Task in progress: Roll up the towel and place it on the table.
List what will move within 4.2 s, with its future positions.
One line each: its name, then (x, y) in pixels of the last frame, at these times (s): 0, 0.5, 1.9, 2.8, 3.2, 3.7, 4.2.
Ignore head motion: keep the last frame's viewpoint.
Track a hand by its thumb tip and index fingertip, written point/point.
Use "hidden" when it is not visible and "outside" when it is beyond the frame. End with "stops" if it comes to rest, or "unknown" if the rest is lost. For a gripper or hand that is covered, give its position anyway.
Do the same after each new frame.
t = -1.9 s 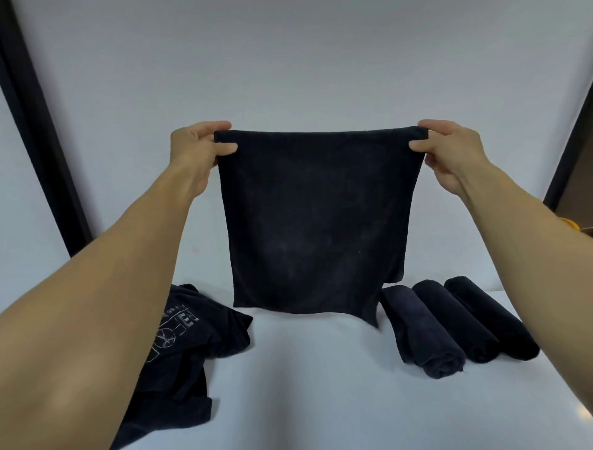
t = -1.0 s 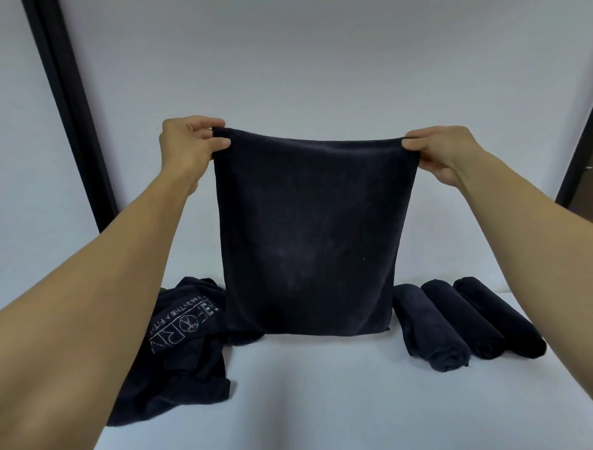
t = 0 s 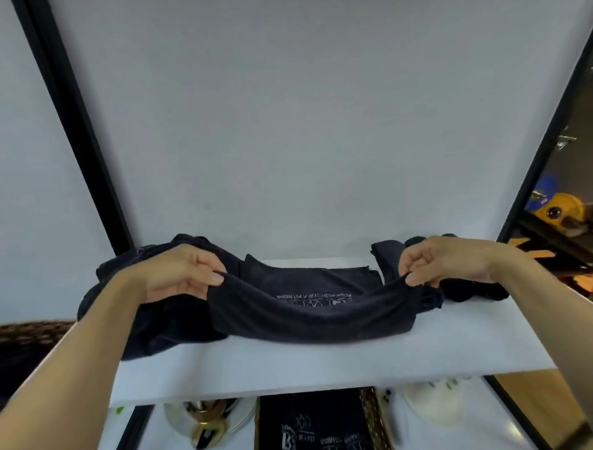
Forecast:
dark navy towel: (313, 306) (313, 295) (319, 328) (310, 326) stops
left hand: (223, 289)/(226, 283) (248, 249)/(244, 243) (264, 275)/(268, 257) (307, 426)/(322, 366) (295, 394)/(289, 380) (279, 345)/(263, 369) (294, 384)/(279, 361)
right hand: (410, 284)/(407, 282) (380, 255)/(376, 249) (342, 318)/(351, 302) (371, 393)/(341, 358) (349, 376)/(326, 361) (343, 349)/(338, 334) (344, 361)/(337, 352)

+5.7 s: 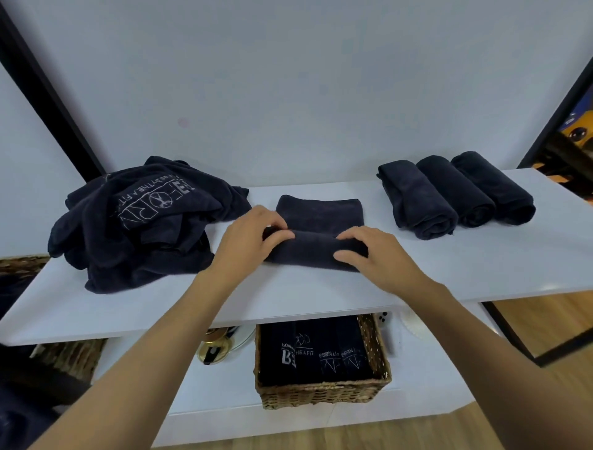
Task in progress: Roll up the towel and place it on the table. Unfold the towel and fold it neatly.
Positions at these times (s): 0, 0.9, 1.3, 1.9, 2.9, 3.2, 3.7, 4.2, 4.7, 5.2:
dark navy towel: (317, 237) (323, 227) (314, 218) (357, 182) (392, 170) stops
navy towel with white logo: (151, 204) (151, 204) (151, 204) (151, 204) (151, 204) (152, 201) (154, 139) (304, 128) (337, 135) (318, 142)
left hand: (294, 233)/(286, 228) (296, 228)/(293, 222) (292, 196)/(284, 203) (367, 197)/(346, 188) (174, 199)/(184, 199) (89, 240)/(82, 239) (61, 48)/(52, 44) outside outside outside
right hand: (337, 252)/(336, 240) (337, 221)/(341, 224) (334, 230)/(338, 210) (372, 193)/(381, 197) (196, 208)/(182, 195) (102, 248)/(76, 205) (81, 34)/(113, 48) outside outside (314, 43)/(305, 48)

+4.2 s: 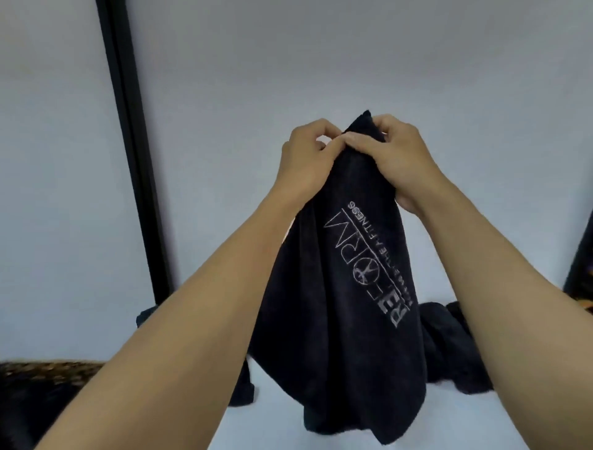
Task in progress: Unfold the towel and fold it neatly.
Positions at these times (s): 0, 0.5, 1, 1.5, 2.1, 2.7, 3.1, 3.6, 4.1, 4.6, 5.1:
navy towel with white logo: (347, 283) (368, 288) (351, 291) (357, 305) (309, 266) (301, 256) (301, 276) (376, 308) (331, 264) (322, 271) (316, 242)
left hand: (348, 138)/(347, 148) (374, 161)/(373, 172) (347, 174)/(352, 179) (335, 205)/(335, 202) (310, 179)/(308, 164) (280, 165)/(282, 151) (224, 207)/(216, 200) (342, 191)/(338, 190) (288, 162)/(288, 161) (250, 196)/(252, 192) (230, 205)/(234, 201)
right hand: (347, 134)/(352, 133) (401, 146)/(404, 169) (359, 238)/(351, 236) (389, 228)/(387, 227) (347, 270)/(347, 256) (327, 283)/(324, 284) (368, 198)/(365, 217) (341, 183)/(345, 195) (402, 258)/(405, 266) (425, 211)/(416, 215) (408, 204)/(401, 201)

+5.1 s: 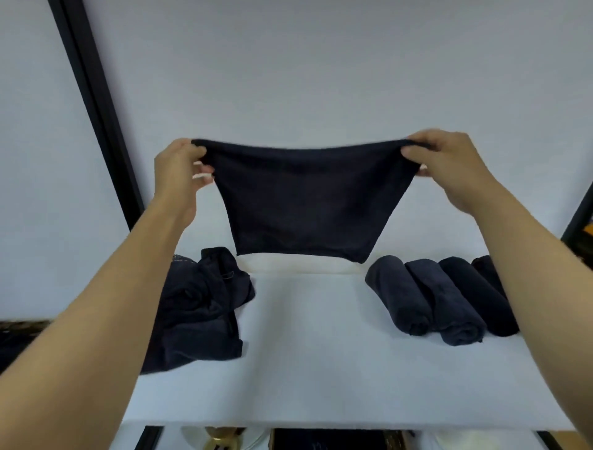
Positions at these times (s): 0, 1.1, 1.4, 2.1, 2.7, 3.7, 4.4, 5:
navy towel with white logo: (306, 199) (313, 303) (305, 303) (305, 302) (317, 338) (318, 359) (312, 344) (311, 342)
left hand: (202, 155)/(205, 150) (235, 255)/(239, 261) (245, 266)/(247, 256) (269, 320)/(286, 297) (293, 292)/(287, 279) (270, 439)/(297, 408) (281, 366)/(283, 373) (289, 408)/(280, 382)
right hand: (406, 152)/(398, 149) (369, 265)/(367, 266) (357, 272)/(352, 261) (351, 343)/(358, 337) (340, 356)/(341, 328) (363, 387)/(349, 375) (348, 373)/(338, 368) (344, 394)/(340, 375)

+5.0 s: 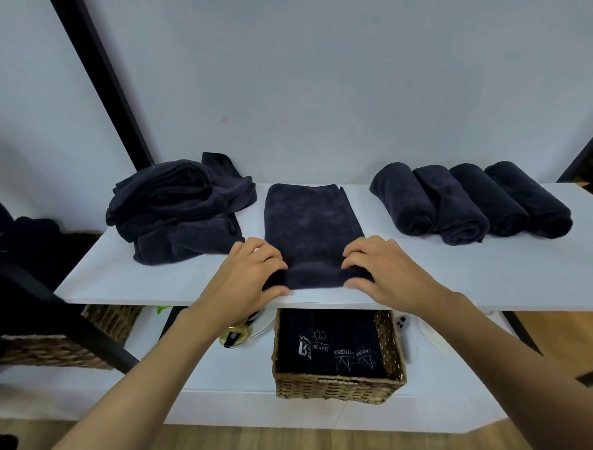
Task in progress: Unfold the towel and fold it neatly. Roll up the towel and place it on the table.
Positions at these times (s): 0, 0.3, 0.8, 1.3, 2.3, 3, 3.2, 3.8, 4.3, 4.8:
navy towel with white logo: (312, 237) (313, 237) (313, 232) (311, 234) (321, 227) (325, 206) (342, 205) (374, 187) (357, 196) (357, 196)
long navy towel with logo: (185, 239) (185, 239) (185, 239) (185, 239) (185, 239) (185, 239) (185, 239) (185, 239) (185, 239) (200, 233)
left hand: (292, 289)/(282, 272) (282, 259)/(287, 255) (295, 269)/(278, 254) (292, 237)/(293, 242) (308, 247)/(304, 224) (316, 207)/(304, 220) (341, 202)/(330, 200) (364, 191)/(367, 197) (295, 210)/(295, 219) (195, 244)/(192, 239)
right hand: (343, 280)/(340, 266) (340, 257)/(337, 260) (335, 263)/(333, 246) (334, 251)/(331, 240) (341, 240)/(336, 225) (335, 224)/(346, 215) (345, 201)/(356, 219) (376, 192)/(366, 190) (300, 188)/(279, 179) (225, 232)/(220, 223)

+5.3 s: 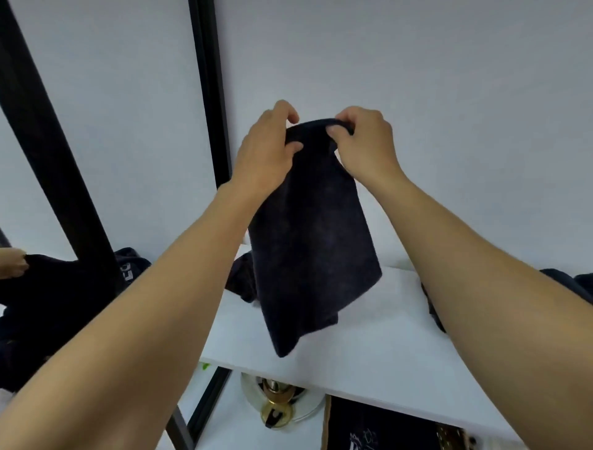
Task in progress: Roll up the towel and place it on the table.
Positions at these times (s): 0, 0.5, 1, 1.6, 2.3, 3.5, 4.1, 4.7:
long navy towel with logo: (310, 237) (378, 177) (435, 248) (464, 257) (416, 308) (467, 236) (421, 259) (417, 76)
heap of dark towels: (243, 276) (243, 276) (243, 276) (243, 276) (263, 277) (321, 259) stops
left hand: (299, 139)/(294, 125) (344, 145)/(331, 149) (405, 194)/(418, 209) (429, 195)/(424, 199) (309, 283)/(321, 268) (449, 85)/(442, 88) (324, 135)/(324, 132) outside
right hand: (333, 123)/(328, 127) (505, 56)/(497, 58) (451, 146)/(445, 153) (456, 198)/(452, 185) (401, 262)/(399, 263) (472, 121)/(476, 111) (501, 190)/(509, 196) outside

